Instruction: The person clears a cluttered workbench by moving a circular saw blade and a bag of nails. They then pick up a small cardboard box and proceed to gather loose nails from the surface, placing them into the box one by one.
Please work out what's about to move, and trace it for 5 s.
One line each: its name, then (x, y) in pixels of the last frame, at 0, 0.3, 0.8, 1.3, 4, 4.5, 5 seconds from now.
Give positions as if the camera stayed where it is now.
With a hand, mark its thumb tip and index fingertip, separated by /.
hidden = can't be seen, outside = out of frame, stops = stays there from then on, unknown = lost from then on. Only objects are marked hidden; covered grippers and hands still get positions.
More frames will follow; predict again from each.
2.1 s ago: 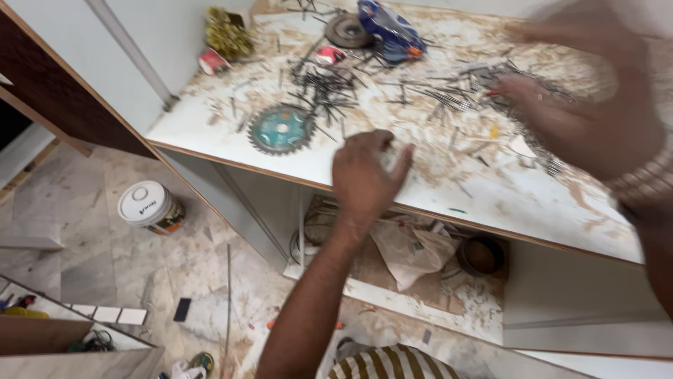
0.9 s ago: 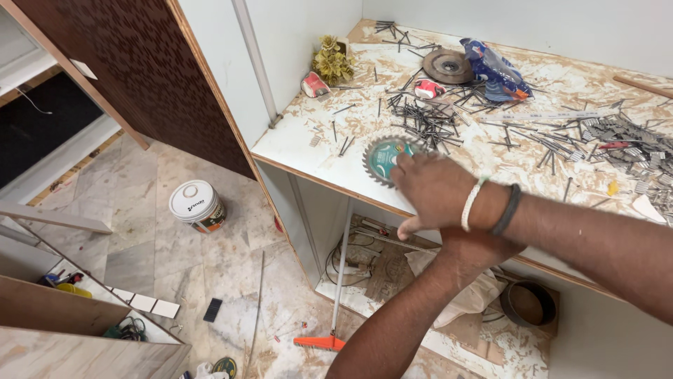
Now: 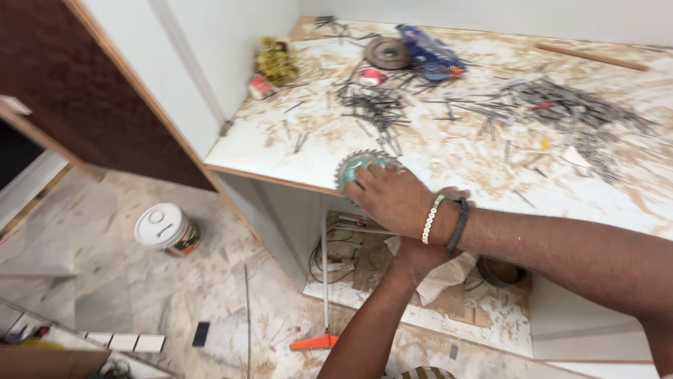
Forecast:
teal circular saw blade: (365, 174) (476, 104) outside outside hidden hidden hidden
left hand: (472, 239)/(461, 197) (468, 224)/(466, 204) (427, 218)/(427, 209) (518, 333)/(508, 313) (414, 141)/(371, 113) (298, 138)/(256, 114) (350, 121)/(311, 95)
right hand: (364, 203)/(356, 187) (493, 130)/(497, 124) outside outside unknown

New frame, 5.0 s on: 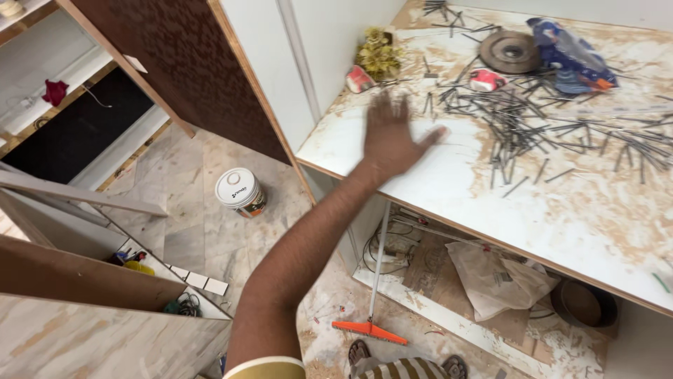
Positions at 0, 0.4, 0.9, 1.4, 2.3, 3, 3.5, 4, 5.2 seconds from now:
brown grinding disc: (511, 52) (511, 52) (511, 52) (511, 52) (511, 52) outside outside outside hidden
blue plastic packet: (572, 55) (572, 55) (572, 55) (572, 55) (572, 55) outside outside outside outside
crushed red paper cup: (486, 80) (486, 80) (486, 80) (572, 85) (655, 123) outside outside outside outside
pile of dark nails: (505, 118) (505, 118) (505, 118) (540, 132) (541, 165) (545, 162) (597, 144) outside outside
small tan square piece: hidden hidden hidden hidden (621, 139) (665, 126) outside outside outside
left hand: (446, 132)/(404, 94) (497, 142)/(467, 92) (492, 93)/(459, 53) (579, 131)/(564, 88) (496, 22)/(460, 24) outside (514, 232)/(509, 134) outside outside
right hand: (622, 257)/(666, 237) (630, 276)/outside (650, 283)/outside (660, 283)/outside outside outside (663, 294)/outside outside outside

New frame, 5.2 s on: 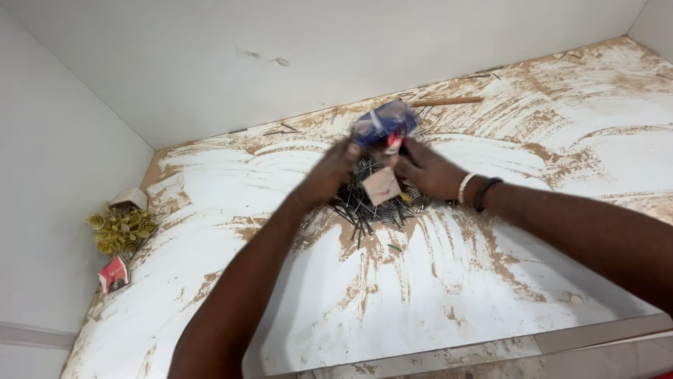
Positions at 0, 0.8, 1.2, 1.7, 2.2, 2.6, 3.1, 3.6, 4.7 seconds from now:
brown grinding disc: hidden (377, 135) (457, 150) (510, 149) (580, 177) (658, 351) outside outside outside
blue plastic packet: (384, 122) (313, 156) stops
crushed red paper cup: (394, 141) (349, 218) stops
white printed edge strip: (352, 256) (352, 256) (352, 256) (361, 243) (417, 190) (563, 344) outside outside hidden
pile of dark nails: (375, 195) (384, 206) stops
small tan square piece: (382, 186) (358, 269) stops
left hand: (352, 141)/(360, 142) (339, 242)/(308, 188) (346, 255)/(370, 237) (351, 231)/(355, 222) (416, 191)/(412, 192) (546, 326)/(564, 307) outside outside outside
right hand: (395, 159)/(390, 152) (396, 125)/(404, 113) (486, 139)/(496, 130) (539, 148)/(561, 136) (576, 180)/(583, 168) (610, 319)/(587, 283) outside outside outside

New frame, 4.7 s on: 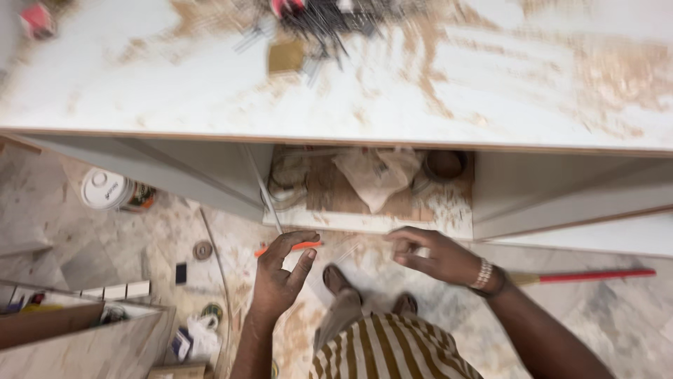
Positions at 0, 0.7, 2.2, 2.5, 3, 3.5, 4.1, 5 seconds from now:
left hand: (314, 251)/(313, 236) (276, 81)/(205, 4) (242, 69)/(179, 21) (240, 63)/(184, 21) (241, 60)/(188, 26) (241, 60)/(188, 26) (240, 70)/(228, 70) (84, 52)/(53, 45)
right hand: (397, 262)/(388, 242) outside outside outside outside outside outside outside

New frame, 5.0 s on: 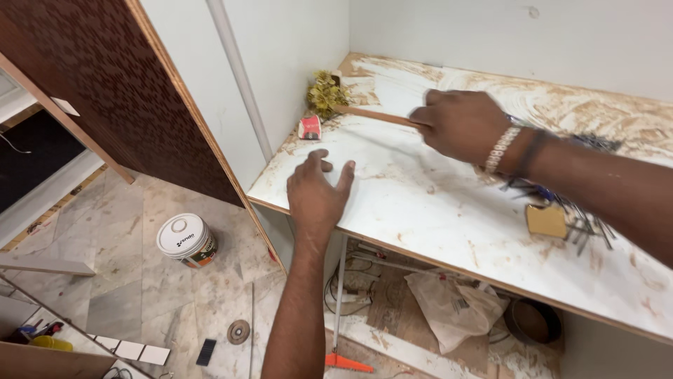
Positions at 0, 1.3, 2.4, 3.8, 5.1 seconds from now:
blue plastic packet: (536, 189) (536, 189) outside (353, 330) outside
crushed red paper cup: (563, 172) (563, 172) (563, 172) (605, 224) hidden
crushed red paper cup: (309, 127) (468, 157) hidden hidden hidden
thin wooden stick: (387, 117) (493, 134) outside outside outside
left hand: (355, 170)/(328, 157) (347, 166)/(329, 164) (547, 147)/(550, 134) (335, 331)/(334, 319) outside
right hand: (422, 127)/(422, 122) (526, 120)/(532, 112) outside (583, 232)/(581, 221) (477, 344)/(473, 339)

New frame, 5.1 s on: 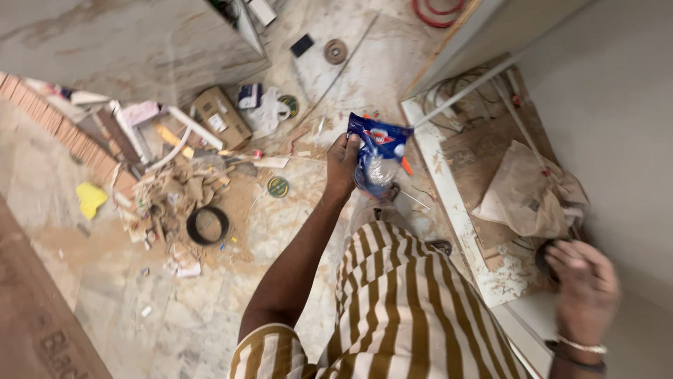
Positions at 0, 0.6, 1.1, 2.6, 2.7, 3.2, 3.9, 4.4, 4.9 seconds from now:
blue plastic packet: (376, 153) (322, 170) hidden hidden hidden hidden hidden hidden hidden
left hand: (355, 137)/(366, 141) (347, 125)/(326, 112) outside outside outside outside outside outside outside
right hand: (579, 260)/(574, 250) (559, 323)/(557, 288) outside outside outside outside outside outside outside

